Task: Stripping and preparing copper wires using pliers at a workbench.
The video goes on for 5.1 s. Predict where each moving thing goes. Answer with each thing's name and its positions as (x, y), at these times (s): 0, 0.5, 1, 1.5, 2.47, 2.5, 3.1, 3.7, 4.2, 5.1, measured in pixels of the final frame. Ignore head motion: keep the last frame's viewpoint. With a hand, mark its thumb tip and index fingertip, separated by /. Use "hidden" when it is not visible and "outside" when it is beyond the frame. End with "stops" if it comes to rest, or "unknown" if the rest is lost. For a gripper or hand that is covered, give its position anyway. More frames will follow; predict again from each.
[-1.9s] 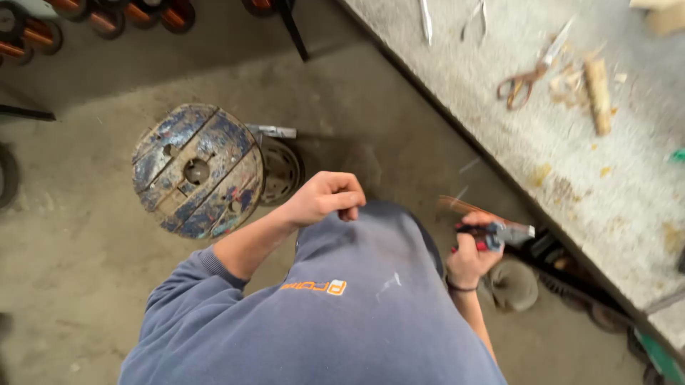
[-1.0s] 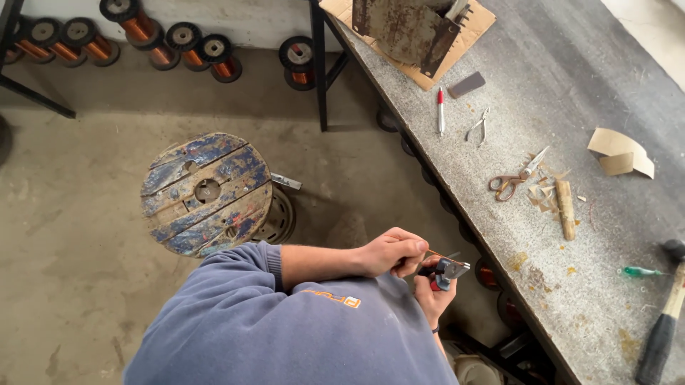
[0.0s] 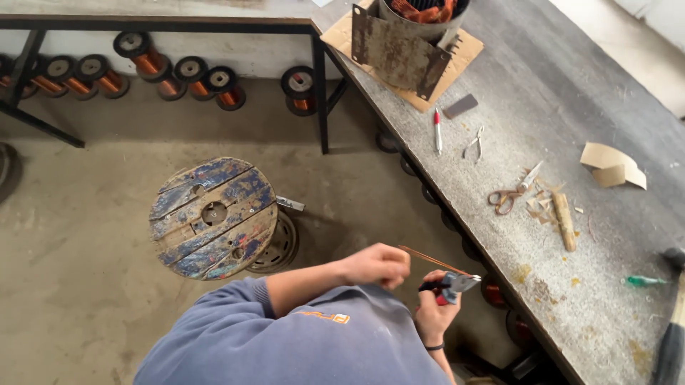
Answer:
red and blue handled pliers: (451, 286) (435, 293) (462, 291) (459, 287) (444, 283) stops
copper wire strands: (435, 261) (411, 271) (468, 265) (462, 264) (430, 263) (430, 263) (427, 262) (421, 258) (406, 251) (425, 260)
left hand: (405, 271)/(399, 278) (437, 277)/(426, 294) (404, 250)/(391, 265) (421, 264)/(429, 265) (400, 255)/(396, 266) (399, 256)/(394, 267) (398, 257)/(393, 261) (390, 248)/(379, 251) (381, 230)/(367, 237) (396, 247)/(418, 242)
right hand: (425, 290)/(437, 280) (417, 289)/(422, 284) (425, 294)/(439, 280) (431, 290)/(448, 278) (420, 292)/(430, 274) (420, 291)/(430, 274) (425, 291)/(433, 275) (426, 289)/(432, 274) stops

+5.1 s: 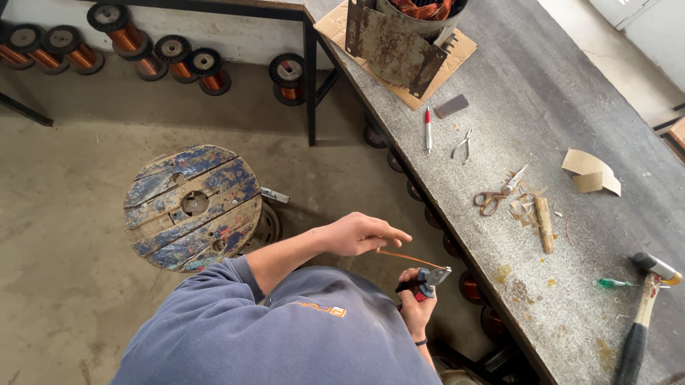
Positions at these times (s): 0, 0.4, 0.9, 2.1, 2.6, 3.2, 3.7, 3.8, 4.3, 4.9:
copper wire strands: (411, 258) (415, 261) (417, 261) (415, 254) (416, 248) (417, 253) (416, 249) (416, 251) (419, 244) (420, 245)
left hand: (385, 245)/(408, 241) (386, 264)/(400, 261) (387, 271)/(404, 269) (387, 250)/(403, 241) (391, 244)/(396, 237) (386, 249)/(390, 243) (387, 244)/(391, 239) (387, 245)/(391, 240) (390, 234)/(393, 229) (392, 233)/(393, 227)

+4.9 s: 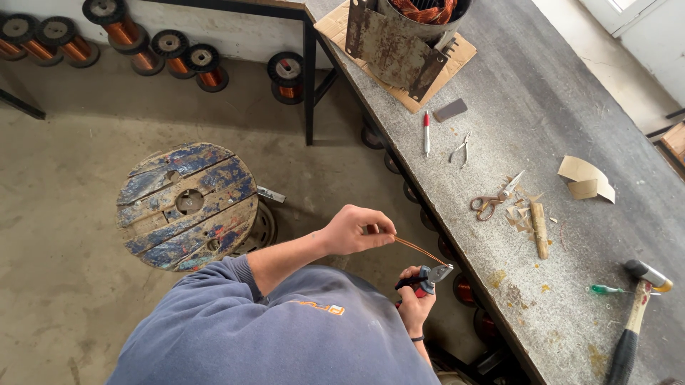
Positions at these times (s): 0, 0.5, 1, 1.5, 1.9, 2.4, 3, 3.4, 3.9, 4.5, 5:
red and blue handled pliers: (425, 280) (423, 281) (417, 278) (416, 277) (415, 276) (412, 273) (409, 271) (417, 283) (409, 284) stops
copper wire strands: (417, 248) (417, 250) (412, 249) (415, 249) (416, 251) (413, 251) (410, 241) (392, 260) (388, 265) (390, 259) (389, 257)
left hand: (390, 236)/(392, 230) (387, 246)/(394, 239) (389, 247)/(396, 244) (404, 248)/(414, 246) (408, 251)/(413, 246) (405, 251)/(407, 247) (399, 237)/(400, 233) (389, 249)/(388, 245) (389, 261)/(388, 258) (390, 253)/(390, 248) (389, 247)/(397, 249)
right hand: (402, 289)/(413, 272) (401, 290)/(411, 273) (396, 292)/(405, 272) (393, 294)/(403, 272) (393, 292)/(401, 271) (390, 291)/(398, 268) (388, 287)/(394, 261) (399, 271)/(404, 265) (389, 273)/(392, 269) (387, 273)/(389, 270) (387, 275)/(386, 272)

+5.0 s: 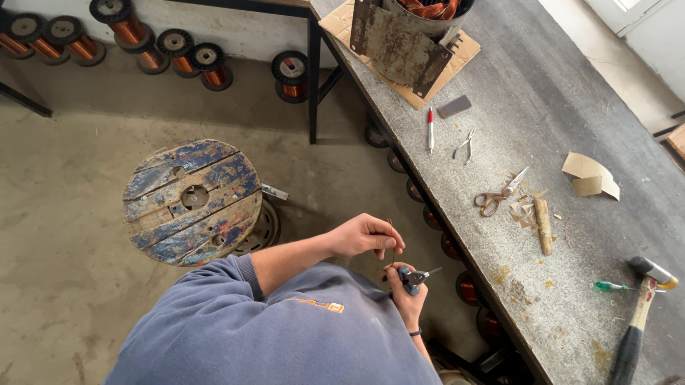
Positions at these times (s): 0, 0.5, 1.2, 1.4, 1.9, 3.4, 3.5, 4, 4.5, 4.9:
red and blue handled pliers: (412, 279) (399, 277) (404, 254) (401, 253) (401, 255) (391, 257) (391, 255) (382, 251) (396, 252) (393, 239)
copper wire strands: (393, 252) (391, 225) (386, 239) (387, 241) (386, 242) (379, 236) (381, 235) (369, 227) (369, 227) (370, 208)
left hand: (393, 242)/(400, 245) (389, 221)/(388, 221) (380, 242)/(380, 240) (379, 243)/(384, 243) (379, 245)/(385, 242) (379, 242)/(384, 235) (383, 248)/(388, 232) (378, 235)/(379, 230) (379, 215)/(393, 217) (407, 262)/(405, 241)
right hand: (390, 270)/(390, 268) (399, 267)/(396, 265) (404, 269)/(405, 244) (402, 266)/(399, 240) (401, 268)/(400, 242) (394, 270)/(397, 252) (391, 267)/(396, 249) (383, 277)/(397, 249) (384, 267)/(388, 258) (371, 248)/(392, 236)

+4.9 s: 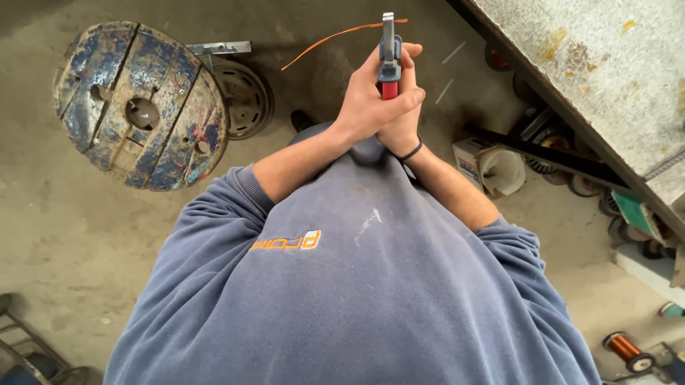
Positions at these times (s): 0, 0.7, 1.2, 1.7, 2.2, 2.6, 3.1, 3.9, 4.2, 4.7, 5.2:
red and blue handled pliers: (390, 66) (376, 97) (400, 102) (396, 100) (398, 104) (396, 105) (397, 110) (399, 110) (400, 110) (397, 112) (395, 123)
copper wire strands: (340, 33) (336, 40) (377, 42) (384, 38) (383, 41) (378, 42) (380, 48) (381, 51) (380, 51) (378, 51) (381, 58)
left hand: (418, 96)/(406, 64) (389, 140)/(389, 120) (397, 149)/(398, 133) (391, 147)/(407, 123) (389, 151)/(419, 104) (391, 150)/(398, 127) (389, 152)/(396, 123) (392, 151)/(405, 119) (392, 152)/(411, 117) (389, 152)/(394, 125) (387, 166)/(395, 144)
right hand: (366, 91)/(388, 59) (460, 94)/(447, 88) (425, 63)/(437, 55) (430, 56)/(440, 54) (427, 59)/(438, 59) (427, 64)/(437, 62) (437, 82)/(438, 74) (440, 78)/(440, 80) (440, 79)/(440, 80) (437, 80)/(439, 78) (435, 90)/(429, 77)

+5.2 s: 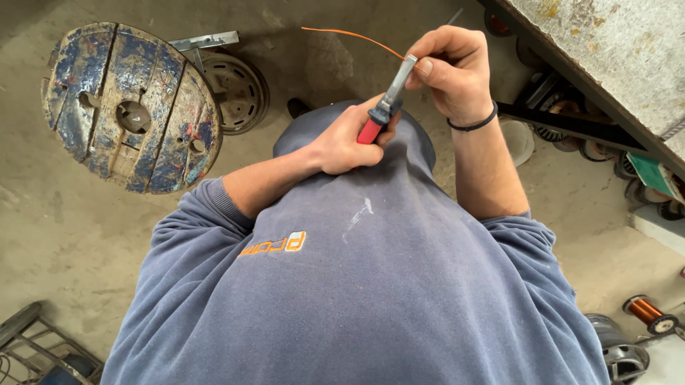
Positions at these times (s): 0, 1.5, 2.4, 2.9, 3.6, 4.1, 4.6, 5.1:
copper wire strands: (362, 37) (351, 78) (352, 71) (355, 68) (357, 65) stops
left hand: (379, 152)/(386, 129) (371, 130)/(390, 90) (375, 136)/(389, 97) (374, 137)/(375, 114) (375, 140)/(378, 112) stops
right hand: (422, 67)/(416, 54) (417, 90)/(415, 79) (428, 81)/(410, 86) (417, 84)/(425, 80) (426, 90)/(421, 88) (456, 72)/(432, 77) (419, 90)/(430, 86) (444, 84)/(429, 94)

